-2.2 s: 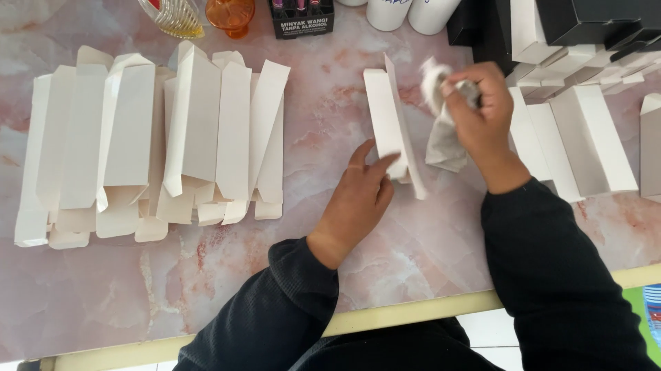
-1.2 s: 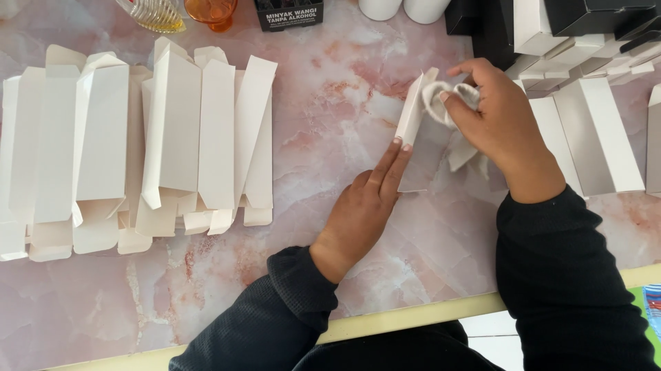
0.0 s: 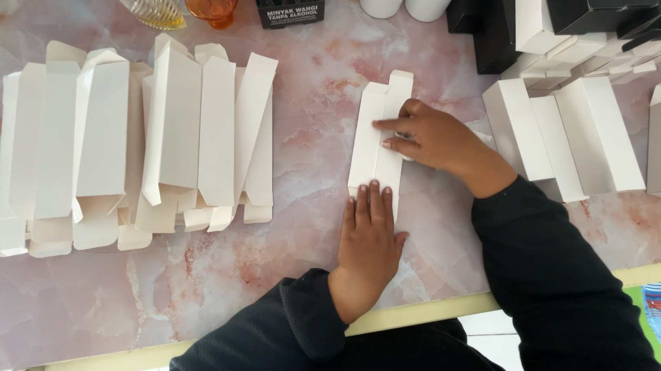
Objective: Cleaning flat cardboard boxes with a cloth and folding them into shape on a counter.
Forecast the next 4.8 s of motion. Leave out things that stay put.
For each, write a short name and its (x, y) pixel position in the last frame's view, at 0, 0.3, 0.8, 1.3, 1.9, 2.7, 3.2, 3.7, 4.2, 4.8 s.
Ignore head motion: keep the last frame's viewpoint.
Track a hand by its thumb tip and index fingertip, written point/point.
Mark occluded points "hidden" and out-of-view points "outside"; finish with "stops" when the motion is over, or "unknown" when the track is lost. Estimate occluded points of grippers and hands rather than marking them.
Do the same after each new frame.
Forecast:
white wiping cloth: (410, 167) (405, 183) (381, 109) (389, 172) (404, 161) (416, 161) (443, 161) (443, 201) (433, 213) (436, 213)
left hand: (403, 232)/(386, 191) (405, 232)/(384, 191) (394, 235)/(398, 202) (393, 238)/(388, 205) stops
right hand: (387, 140)/(376, 125) (385, 181)/(377, 174) (383, 102)/(382, 101) (384, 186)/(375, 185) (364, 132)/(354, 125) (379, 121)/(370, 112) (405, 118)/(401, 110) (398, 180)/(384, 174) (391, 196)/(380, 196) (387, 193)/(381, 190)

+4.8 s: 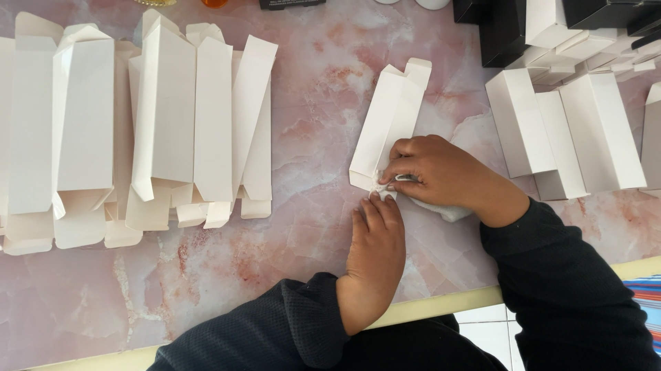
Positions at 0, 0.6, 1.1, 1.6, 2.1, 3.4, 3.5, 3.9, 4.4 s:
white cardboard box: (388, 128) (384, 131) (385, 130) (389, 128) (385, 129) (360, 125) stops
white wiping cloth: (439, 207) (429, 178) (424, 132) (427, 135) (430, 175) (397, 122) (395, 121) (399, 187) (389, 161)
right hand: (390, 185)/(383, 183) (393, 131)/(386, 123) (418, 82)/(416, 75) (417, 83)/(417, 68) (409, 131)/(393, 122) (386, 72)/(368, 70) (385, 69)/(367, 65) (352, 149)/(333, 147) (363, 107)/(346, 98)

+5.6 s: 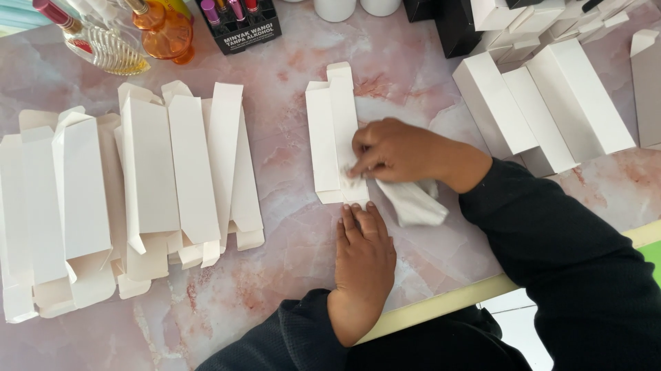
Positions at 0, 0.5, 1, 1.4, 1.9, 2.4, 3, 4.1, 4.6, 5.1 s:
white cardboard box: (335, 139) (334, 140) (334, 139) (349, 133) (349, 118) (359, 131) (357, 134) (356, 132) (349, 128) (349, 132)
white wiping cloth: (410, 200) (369, 173) (365, 186) (415, 185) (419, 145) (394, 188) (392, 160) (416, 186) (417, 209) (375, 130)
left hand: (386, 235)/(369, 204) (387, 231)/(370, 204) (383, 230)/(365, 207) (388, 210)/(372, 202) (366, 182)/(346, 142) (367, 189)/(352, 154) (368, 190)/(352, 157) (410, 237)/(395, 203) stops
right hand: (364, 176)/(348, 177) (324, 137)/(315, 132) (331, 150)/(313, 154) (401, 143)/(390, 139) (429, 95)/(427, 88) (377, 167)/(373, 166) (368, 118)/(364, 114) (375, 155)/(352, 158) (375, 183)/(358, 185) (356, 63)/(343, 58)

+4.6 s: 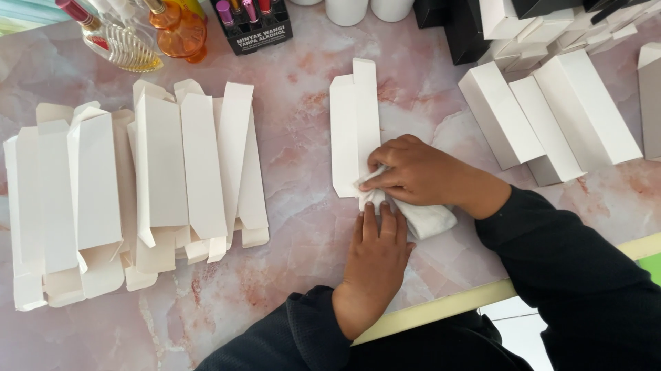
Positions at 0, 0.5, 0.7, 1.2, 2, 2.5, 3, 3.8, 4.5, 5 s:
white cardboard box: (355, 132) (355, 136) (355, 136) (356, 133) (361, 137) (359, 138) (357, 136) (376, 131) (366, 119) (363, 121)
white wiping cloth: (420, 214) (381, 135) (381, 140) (408, 210) (437, 231) (385, 138) (381, 145) (421, 174) (396, 180) (392, 136)
left hand: (411, 243)/(397, 209) (410, 243)/(401, 207) (410, 243)/(401, 206) (411, 244)/(396, 216) (337, 174)/(356, 150) (335, 175)/(357, 151) (399, 215)/(392, 185) (376, 198)/(357, 154) (373, 195)/(350, 161) (383, 202)/(353, 157)
right hand: (380, 187)/(362, 189) (364, 69)/(352, 63) (362, 83)/(350, 72) (365, 191)/(352, 194) (396, 215)/(380, 216) (368, 81)/(364, 75) (353, 102)/(342, 96) (401, 129)/(397, 129) (365, 152)/(365, 150) (368, 80)/(361, 75)

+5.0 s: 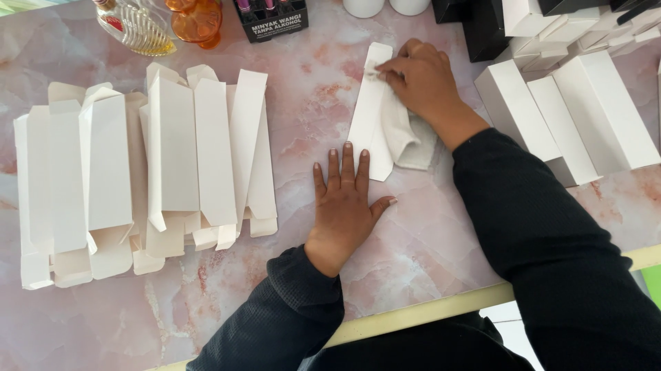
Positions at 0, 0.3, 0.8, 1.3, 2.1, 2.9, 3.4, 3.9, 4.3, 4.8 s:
white cardboard box: (378, 115) (377, 112) (380, 117) (381, 116) (378, 114) (379, 114) (378, 113) (377, 116) (374, 123) (368, 138)
white wiping cloth: (405, 132) (393, 108) (406, 171) (420, 207) (400, 126) (391, 120) (393, 122) (391, 173) (394, 176) (405, 247)
left hand: (394, 198)/(365, 151) (395, 198)/(365, 150) (396, 197)/(363, 153) (397, 198)/(363, 153) (394, 197)/(363, 150) (393, 196)/(362, 150) (393, 196)/(361, 150) (393, 198)/(362, 153) (345, 142)/(337, 108) (347, 148)/(363, 129)
right hand: (384, 74)/(377, 68) (385, 46)/(376, 40) (384, 122)/(364, 111) (397, 173)/(382, 177) (400, 67)/(381, 59) (397, 65)/(384, 37) (395, 68)/(369, 52) (383, 133)/(357, 122) (385, 142)/(362, 146) (377, 216)/(356, 231)

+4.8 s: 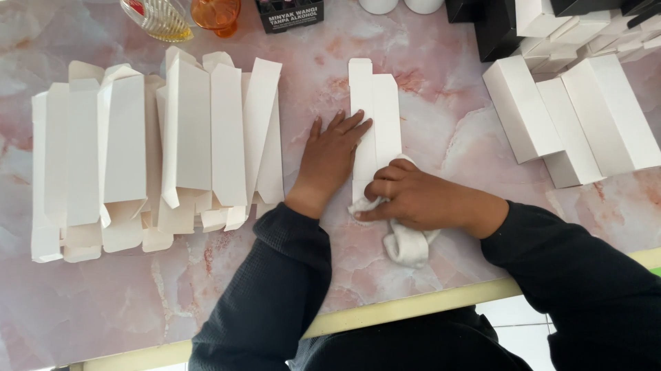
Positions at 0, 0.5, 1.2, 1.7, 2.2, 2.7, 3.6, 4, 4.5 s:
white wiping cloth: (408, 239) (420, 184) (395, 132) (417, 193) (422, 236) (412, 165) (399, 192) (411, 201) (398, 130)
left hand: (354, 141)/(371, 123) (353, 143)/(370, 124) (354, 136)/(350, 107) (351, 138)/(353, 100) (353, 138)/(354, 103) (351, 138)/(356, 102) (350, 138)/(346, 97) (360, 139)/(368, 124) (382, 208)/(380, 178)
right hand: (382, 208)/(360, 222) (411, 137)/(390, 143) (380, 76)/(348, 74) (393, 148)/(374, 146) (374, 207)/(362, 210) (386, 112)/(372, 110) (385, 145)/(372, 140) (391, 155)/(383, 148) (394, 73)/(383, 63)

